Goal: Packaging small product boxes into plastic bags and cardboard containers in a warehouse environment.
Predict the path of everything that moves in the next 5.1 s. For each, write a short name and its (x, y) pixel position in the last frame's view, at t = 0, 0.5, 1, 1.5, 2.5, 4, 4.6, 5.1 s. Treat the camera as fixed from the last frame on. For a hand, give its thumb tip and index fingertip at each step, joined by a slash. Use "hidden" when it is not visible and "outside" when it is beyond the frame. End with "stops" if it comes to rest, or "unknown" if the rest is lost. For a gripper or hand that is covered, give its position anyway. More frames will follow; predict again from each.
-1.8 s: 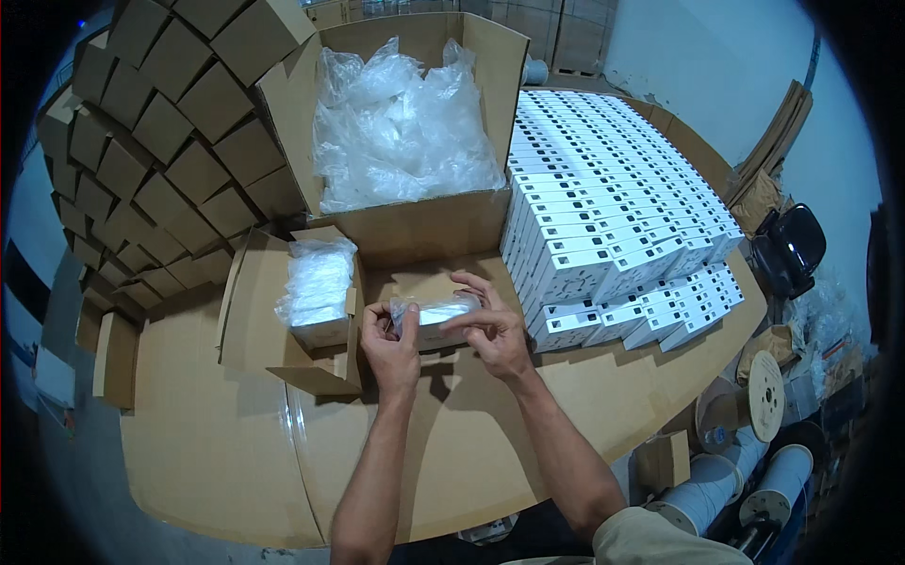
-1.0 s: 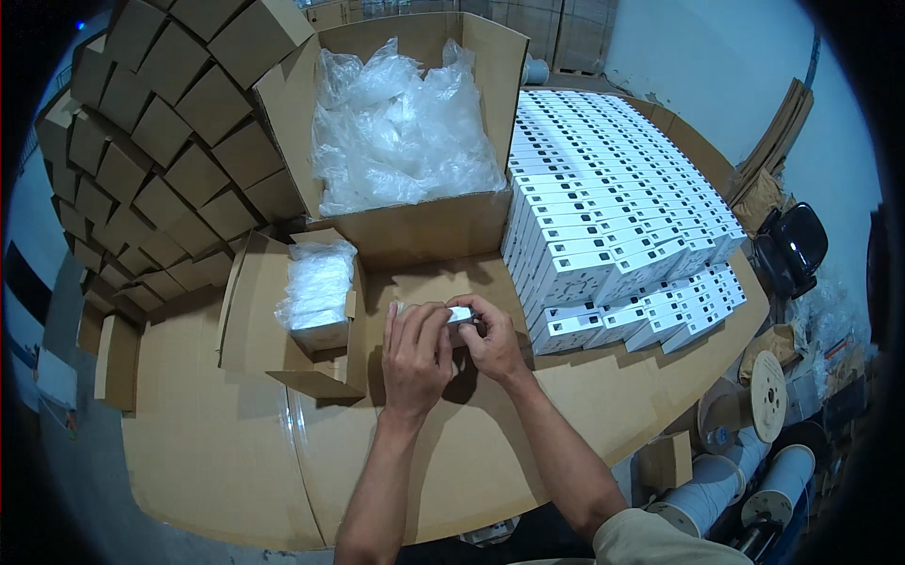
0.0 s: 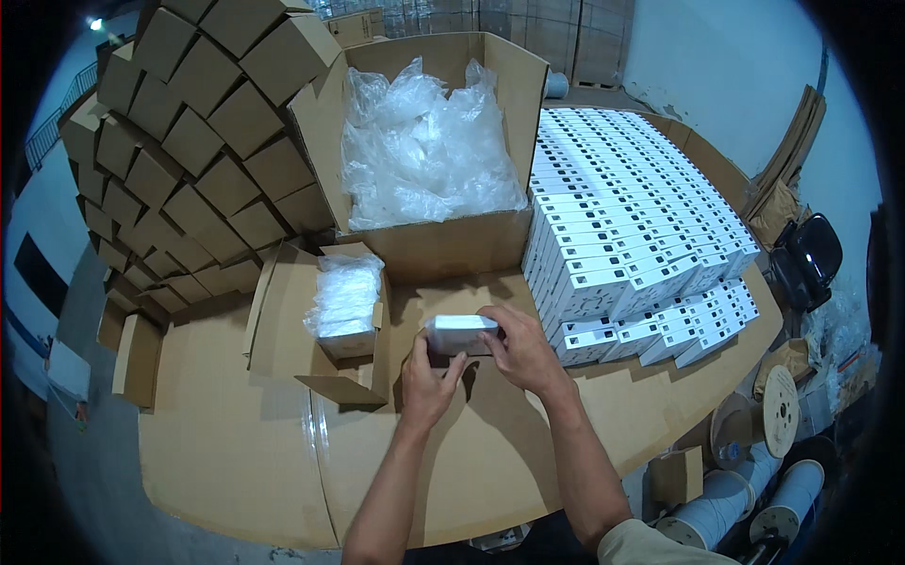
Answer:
white product box in clear plastic bag: (460, 335) (377, 299) (347, 335) (342, 345) stops
white product box with red logo: hidden hidden hidden hidden hidden (662, 385) (473, 331) (463, 304)
left hand: (465, 357)/(442, 332) (480, 445)/(446, 405) (482, 462)/(447, 422) (480, 465)/(444, 425) (467, 348)/(449, 309) (495, 367)/(498, 357) (437, 322)/(450, 321) (453, 331)/(429, 291)
right hand: (486, 334)/(483, 315) (421, 309)/(419, 289) (377, 332)/(368, 315) (369, 341)/(353, 327) (606, 406)/(607, 384) (648, 395)/(651, 373) (484, 342)/(481, 325) (485, 324)/(496, 311)

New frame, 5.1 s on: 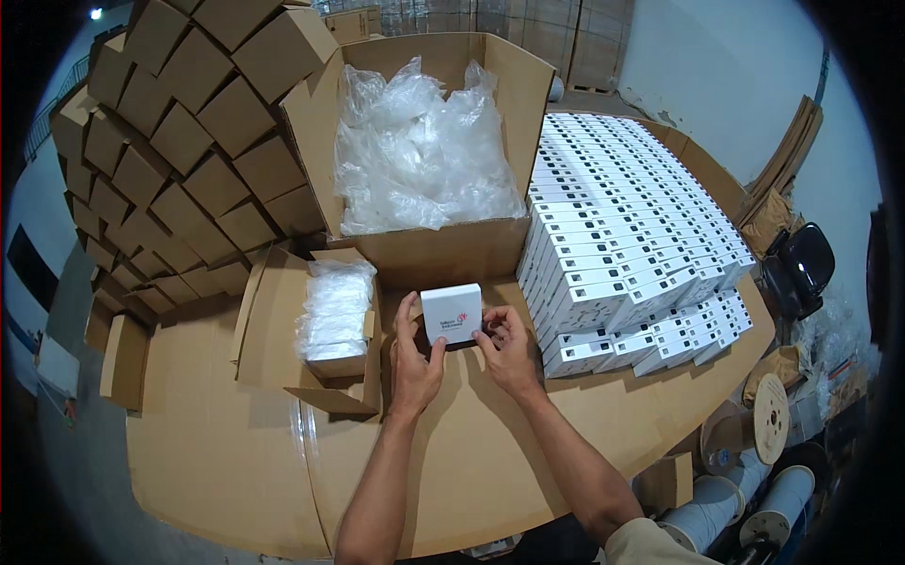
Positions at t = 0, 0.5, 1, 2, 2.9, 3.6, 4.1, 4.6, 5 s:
clear plastic bag: hidden hidden hidden (380, 124) (470, 396) (446, 385) (475, 397) (467, 396) (472, 405)
left hand: (442, 339)/(418, 298) (438, 349)/(423, 314) (400, 232)/(408, 190) (380, 130)/(374, 138) (443, 379)/(452, 391) (409, 368)/(421, 379) (438, 378)/(450, 390) (425, 371)/(434, 385) (434, 372)/(442, 381)
right hand: (474, 332)/(486, 319) (476, 338)/(489, 317) (484, 345)/(490, 312) (486, 364)/(496, 323) (495, 369)/(495, 374) (485, 412)/(486, 402) (497, 367)/(488, 374) (501, 356)/(493, 366) (499, 358)/(490, 366)

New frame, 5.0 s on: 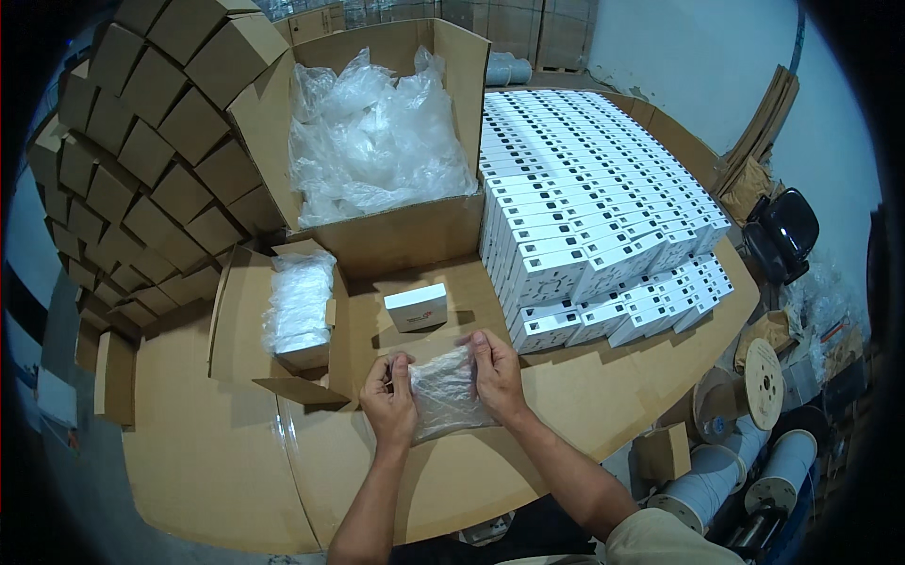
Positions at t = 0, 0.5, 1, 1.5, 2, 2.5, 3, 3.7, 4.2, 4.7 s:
clear plastic bag: (444, 387) (440, 389) (436, 396) (433, 394) (433, 394) (435, 394) (429, 387) (434, 383) (442, 386) (422, 372)
left hand: (403, 356)/(413, 366) (439, 372)/(410, 352) (434, 376)/(411, 359) (437, 379)/(415, 363) (435, 377)/(414, 362) (435, 376)/(415, 364) (438, 376)/(412, 364) (453, 392)/(425, 361) (456, 394)/(421, 357) (437, 390)/(404, 360)
right hand: (468, 339)/(460, 348) (454, 352)/(451, 352) (449, 360)/(444, 344) (445, 358)/(446, 346) (445, 360)/(441, 344) (447, 364)/(447, 355) (439, 378)/(441, 365) (445, 398)/(416, 364) (448, 377)/(438, 364) (461, 291)/(445, 275)

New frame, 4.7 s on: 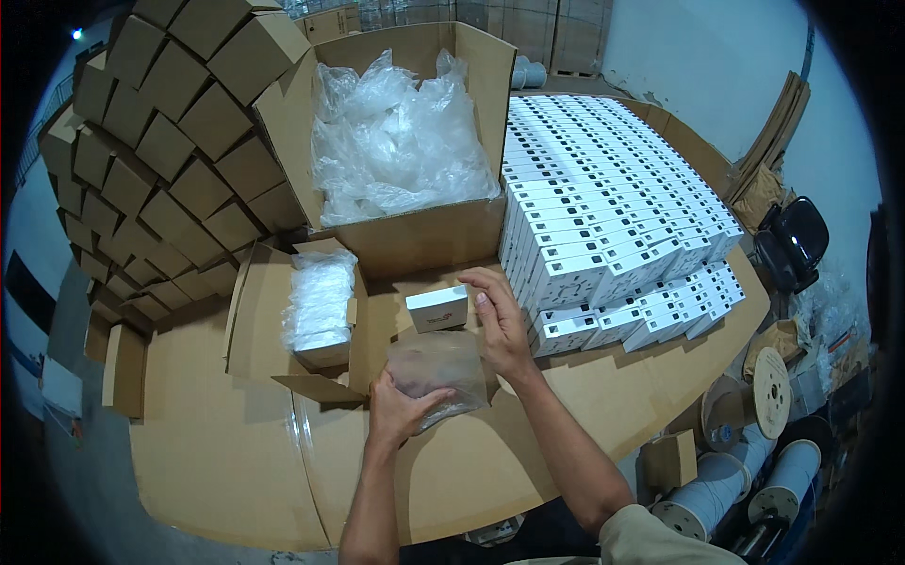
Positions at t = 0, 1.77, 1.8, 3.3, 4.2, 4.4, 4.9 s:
white product box with red logo: (437, 308) (440, 348) (439, 349) (435, 346) stops
clear plastic bag: (440, 373) (435, 381) (436, 381) (437, 361) (431, 361) (434, 348) (427, 331)
left hand: (454, 391)/(421, 361) (444, 381)/(426, 362) (442, 377)/(427, 361) (392, 325)/(404, 305) (375, 325)/(396, 307) (379, 326)/(401, 308) (372, 321)/(397, 300)
right hand: (482, 293)/(466, 277) (462, 315)/(467, 312) (462, 316)/(466, 313) (470, 312)/(455, 295) (462, 319)/(455, 323) (470, 315)/(461, 319) (454, 332)/(453, 300)

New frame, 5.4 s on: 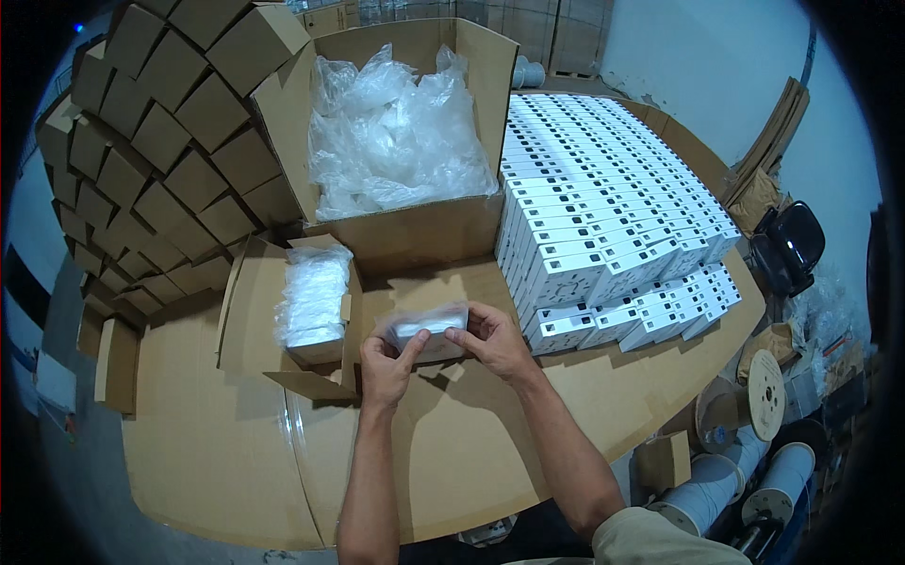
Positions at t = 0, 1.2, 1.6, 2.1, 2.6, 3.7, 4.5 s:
white product box with red logo: (430, 338) (431, 338) (436, 339) (435, 339) (434, 342) (309, 342) (314, 354)
clear plastic bag: (427, 331) (429, 331) (434, 336) (435, 339) (434, 342) (305, 342) (311, 353)
left hand: (426, 333)/(418, 321) (408, 319)/(396, 318) (415, 330)/(396, 313) (433, 339)/(421, 317) (438, 344)/(422, 323) (455, 464)/(418, 423) (458, 464)/(421, 425)
right hand: (448, 332)/(444, 312) (459, 334)/(444, 319) (456, 333)/(447, 320) (459, 329)/(453, 320) (459, 340)/(454, 320) (341, 339)/(332, 320) (332, 353)/(336, 347)

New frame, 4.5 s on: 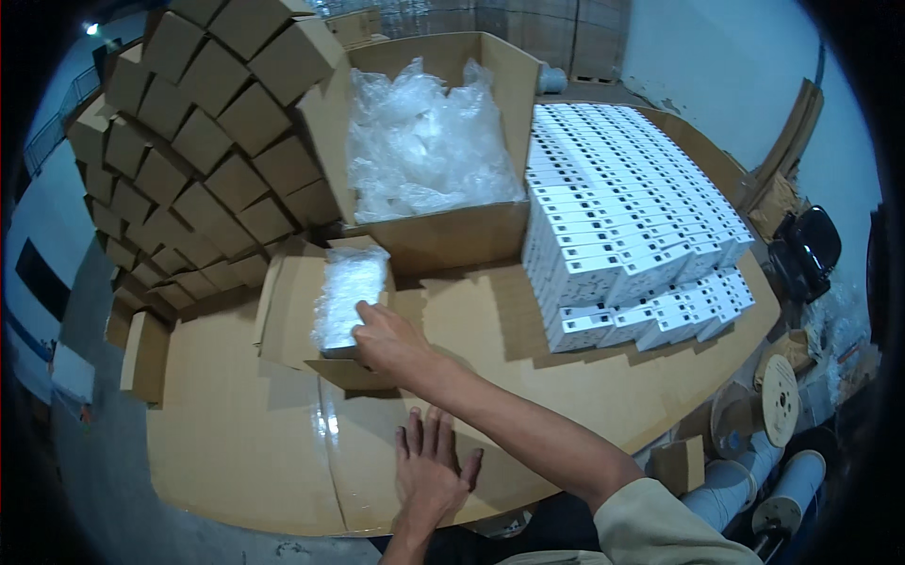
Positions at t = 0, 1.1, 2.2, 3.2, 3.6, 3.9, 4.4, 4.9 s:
white product box with red logo: hidden (720, 324) (715, 345) (485, 352) (454, 313) (458, 301) (456, 311) (456, 311)
left hand: (479, 455)/(445, 416) (447, 357)/(439, 321) (443, 355)/(435, 323) (453, 345)/(469, 344) (429, 322)/(435, 321) (441, 319)/(429, 296) (443, 332)/(430, 307) (445, 276)/(448, 260)
right hand: (364, 347)/(368, 342) (649, 388)/(647, 377) (718, 362)/(719, 343) (499, 364)/(495, 342) (468, 343)/(462, 324) (478, 323)/(489, 308) (480, 327)/(487, 295) (491, 331)/(489, 292)

